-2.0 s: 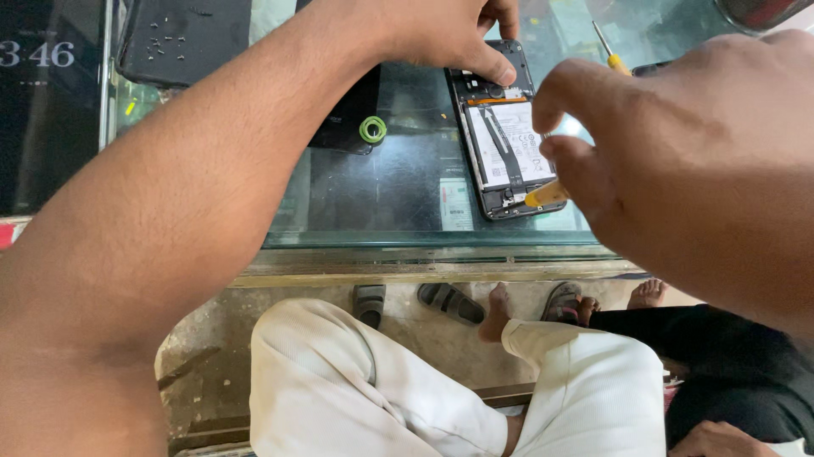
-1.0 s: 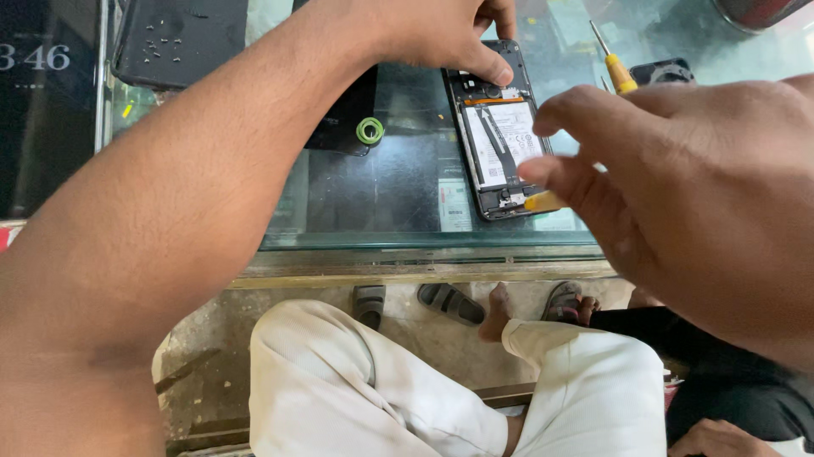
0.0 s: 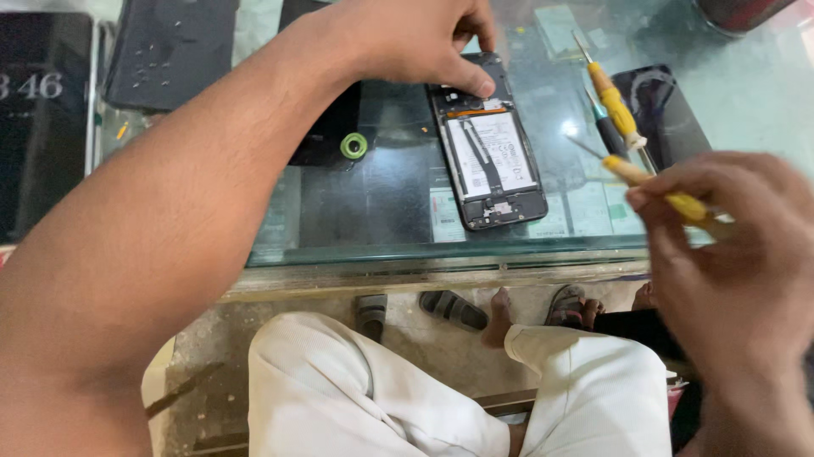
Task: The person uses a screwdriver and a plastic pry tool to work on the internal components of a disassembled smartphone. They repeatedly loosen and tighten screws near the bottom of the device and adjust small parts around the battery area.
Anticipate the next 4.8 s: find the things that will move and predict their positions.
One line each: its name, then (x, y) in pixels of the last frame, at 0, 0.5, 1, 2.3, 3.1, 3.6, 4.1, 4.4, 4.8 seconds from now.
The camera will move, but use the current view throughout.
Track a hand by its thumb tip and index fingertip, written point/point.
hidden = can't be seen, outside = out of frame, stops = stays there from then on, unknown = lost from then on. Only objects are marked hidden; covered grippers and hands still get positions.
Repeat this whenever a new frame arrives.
yellow-handled screwdriver: (651, 188) (571, 136) (580, 152) stops
black and teal precision screwdriver: (609, 133) (609, 133) (650, 134) (571, 242) (577, 239) (574, 231) (574, 233) (580, 222) (566, 190)
left hand: (485, 92)/(481, 41) (459, 103)/(464, 55) (465, 99)/(469, 53) (473, 86)/(465, 42) (483, 73)/(479, 27) (469, 182)/(485, 138) (486, 202)/(480, 186) (476, 183)/(469, 172) (157, 69)/(153, 56)
right hand: (637, 191)/(649, 188) (574, 154)/(588, 158) (669, 192)/(681, 178) (575, 242)/(592, 230) (581, 239)/(595, 227) (573, 227)/(587, 217) (574, 226)/(587, 215) (587, 240)/(595, 235) (582, 198)/(580, 203)

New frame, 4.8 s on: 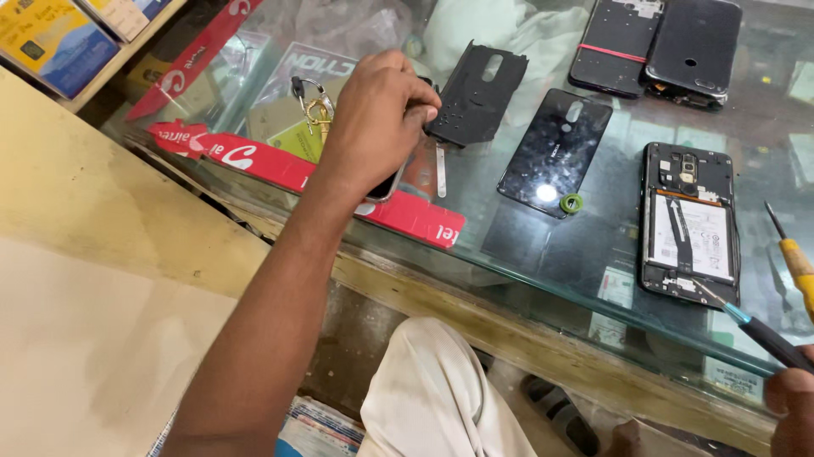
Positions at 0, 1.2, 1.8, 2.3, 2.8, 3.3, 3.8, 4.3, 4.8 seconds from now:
black and teal precision screwdriver: (767, 338) (769, 358) (761, 366) stops
left hand: (434, 113)/(436, 105) (570, 198)/(576, 167) (617, 266)/(630, 243) (619, 271)/(631, 244) (619, 273)/(632, 246) (619, 274)/(632, 244) (619, 275)/(629, 246) (648, 299)/(661, 268) (663, 299)/(660, 280)
right hand: (788, 357)/(784, 364) (786, 365)/(792, 363) (777, 370)/(788, 362) (782, 377)/(793, 368) (772, 373)/(786, 365) stops

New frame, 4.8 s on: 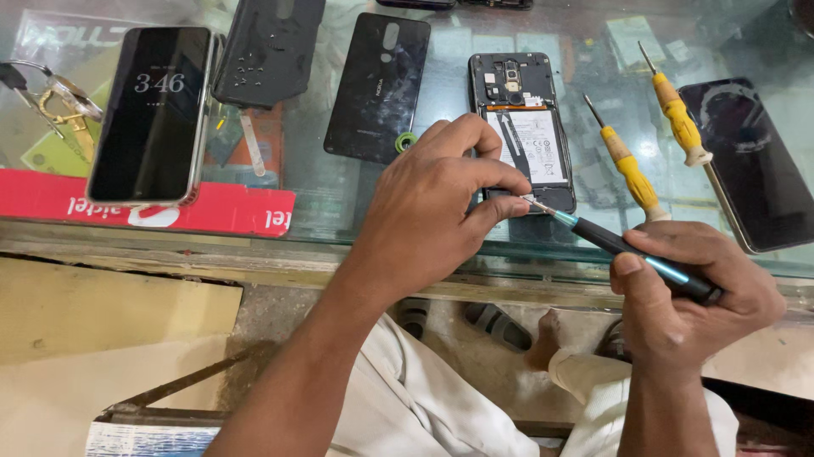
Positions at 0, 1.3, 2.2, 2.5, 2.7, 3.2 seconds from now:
black and teal precision screwdriver: (619, 246) (637, 232) (613, 251) stops
left hand: (528, 212)/(523, 193) (255, 61)/(255, 46) (499, 194)/(513, 172) (500, 199)/(513, 174) (500, 212)/(512, 178) (498, 211)/(511, 177)
right hand: (627, 245)/(642, 243) (647, 245)/(648, 245) (622, 249)/(632, 241) stops

